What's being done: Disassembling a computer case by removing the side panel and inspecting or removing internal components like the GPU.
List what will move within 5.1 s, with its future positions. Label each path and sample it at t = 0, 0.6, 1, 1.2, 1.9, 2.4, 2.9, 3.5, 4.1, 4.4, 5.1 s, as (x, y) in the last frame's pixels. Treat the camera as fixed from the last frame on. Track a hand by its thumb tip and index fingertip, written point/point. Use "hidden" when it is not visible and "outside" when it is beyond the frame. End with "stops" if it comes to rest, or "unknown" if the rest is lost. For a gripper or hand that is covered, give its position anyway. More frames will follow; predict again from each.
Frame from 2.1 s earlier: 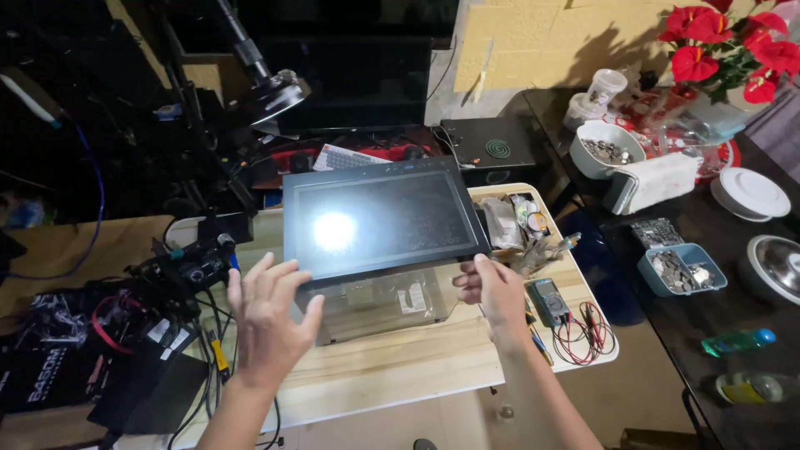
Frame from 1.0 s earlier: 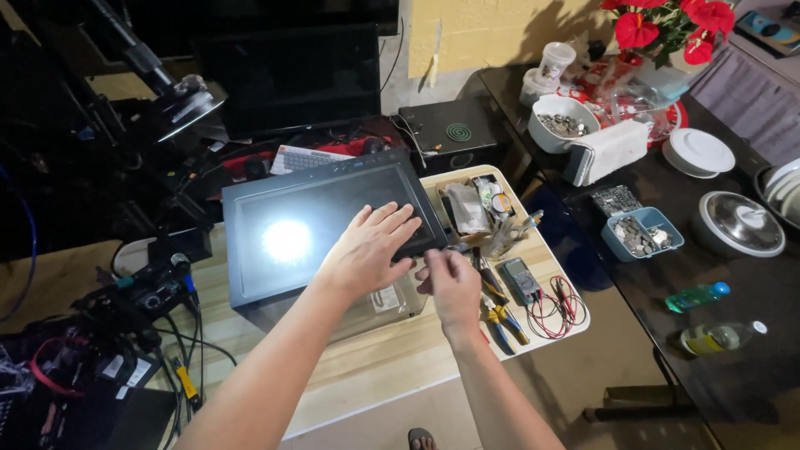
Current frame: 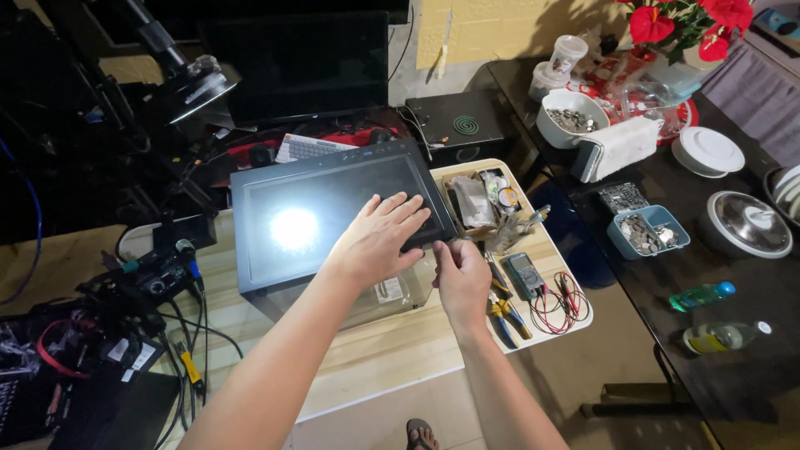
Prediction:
black thumbscrew: (444, 245) (441, 244) (441, 245) (439, 247) (442, 244) (437, 247) (429, 249) hidden hidden hidden (455, 267)
right hand: (440, 244)/(435, 258) (445, 239)/(433, 255) (436, 242)/(438, 249) (431, 243)/(440, 246) (441, 243)/(440, 245) (434, 245)/(439, 251) (432, 249)/(436, 251) (441, 331)/(441, 329) (462, 300)/(466, 300) (463, 287)/(458, 280) (431, 324)/(424, 326)

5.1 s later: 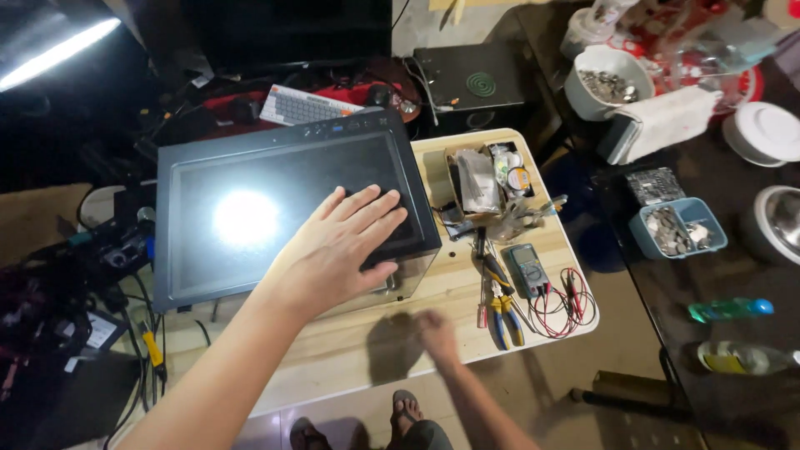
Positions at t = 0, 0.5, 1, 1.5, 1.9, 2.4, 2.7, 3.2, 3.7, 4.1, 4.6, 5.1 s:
left hand: (394, 269)/(400, 213) (395, 276)/(405, 221) (400, 272)/(409, 219) (377, 284)/(375, 222) (311, 293)/(311, 217) (311, 294)/(309, 218) (312, 294)/(310, 218) (313, 296)/(312, 221) (313, 295)/(311, 220) (311, 296)/(310, 222) stops
right hand: (418, 319)/(411, 320) (406, 298)/(402, 299) (402, 311)/(409, 306) (402, 302)/(398, 307) (399, 307)/(405, 305) (405, 302)/(403, 304) (400, 302)/(398, 302) (402, 302)/(403, 298) (397, 305)/(399, 307) (403, 303)/(408, 305) (403, 302)/(398, 306) (403, 304)/(402, 307)

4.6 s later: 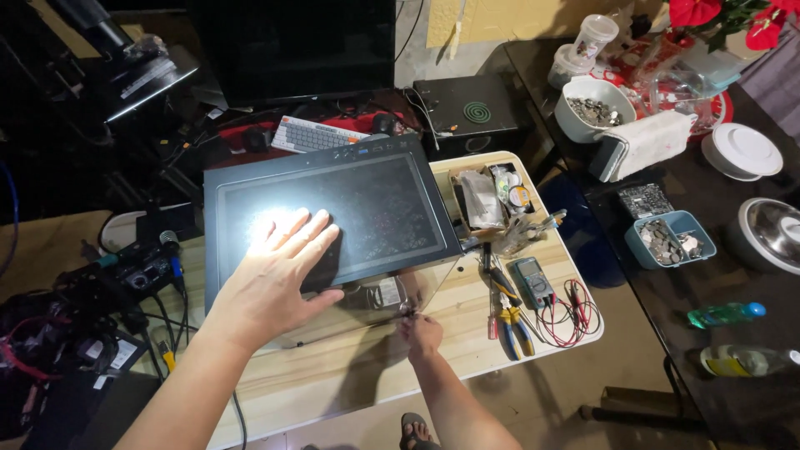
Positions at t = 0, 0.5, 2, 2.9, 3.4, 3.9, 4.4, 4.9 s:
black thumbscrew: (412, 315) (412, 317) (415, 313) (417, 317) (463, 278) hidden hidden hidden
left hand: (336, 296)/(337, 227) (333, 296)/(334, 227) (331, 297)/(332, 228) (334, 299)/(329, 233) (333, 300)/(330, 233) (335, 297)/(331, 228) (301, 262)/(302, 243) (231, 314)/(212, 322)
right hand: (412, 312)/(408, 316) (413, 314)/(411, 317) (413, 314)/(407, 317) (416, 326)/(417, 319) (466, 285)/(462, 276) (439, 268)/(445, 246) (357, 287)/(331, 225) (354, 290)/(336, 226)

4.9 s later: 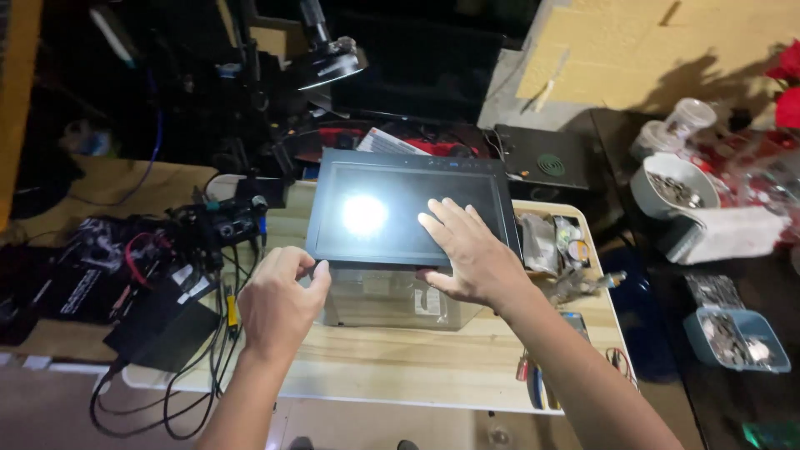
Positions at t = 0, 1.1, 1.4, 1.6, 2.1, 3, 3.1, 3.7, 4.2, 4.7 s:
left hand: (324, 267)/(308, 268) (312, 266)/(328, 266) (327, 269)/(329, 280) (324, 267)/(331, 275) (323, 267)/(328, 284) (325, 266)/(320, 276) (319, 264)/(321, 278) (311, 264)/(320, 272) (315, 267)/(331, 267) (312, 265)/(333, 270)

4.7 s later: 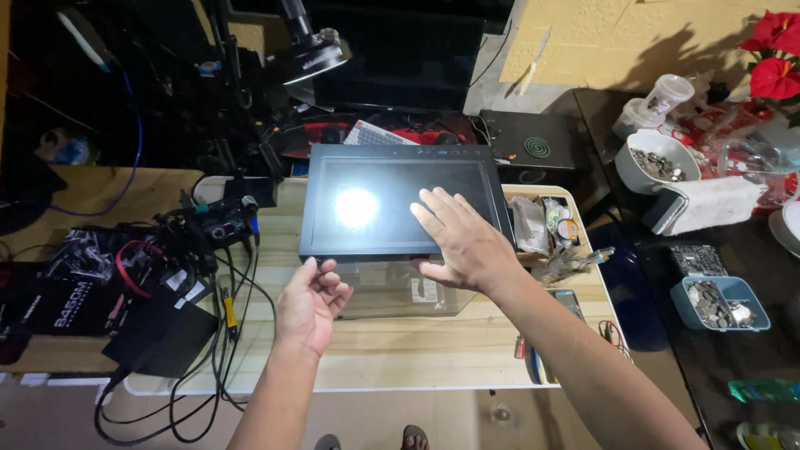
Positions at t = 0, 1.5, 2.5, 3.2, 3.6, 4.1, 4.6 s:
black thumbscrew: (318, 264) (432, 225) (502, 299) hidden hidden hidden hidden
left hand: (311, 260)/(332, 264) (441, 235)/(431, 228) (422, 265)/(424, 233) (422, 263)/(425, 230) (380, 300)/(383, 287) (352, 312)/(349, 318) (337, 316)/(341, 316)
right hand: (418, 268)/(414, 208) (441, 238)/(436, 225) (494, 304)/(494, 303) (490, 261)/(497, 233) (421, 266)/(417, 204) stops

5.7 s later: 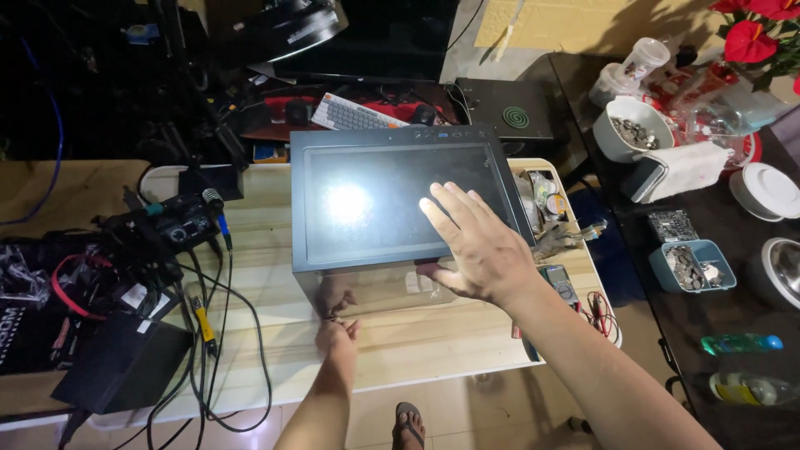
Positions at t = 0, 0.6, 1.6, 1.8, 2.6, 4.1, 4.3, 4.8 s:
black thumbscrew: (334, 319) (334, 319) (334, 318) (334, 319) (335, 319) (378, 323) (378, 323) (368, 319)
left hand: (324, 317)/(340, 317) (324, 318)/(340, 319) (337, 316)/(327, 320) (334, 315)/(334, 321) (325, 314)/(336, 311) (382, 265)/(388, 211) (392, 265)/(390, 212) (404, 262)/(392, 213)
right hand: (430, 273)/(422, 202) (426, 274)/(421, 202) (424, 273)/(421, 201) (426, 273)/(422, 202) (422, 273)/(419, 202) (424, 260)/(431, 210) (391, 346)/(395, 341) (369, 338)/(369, 337)

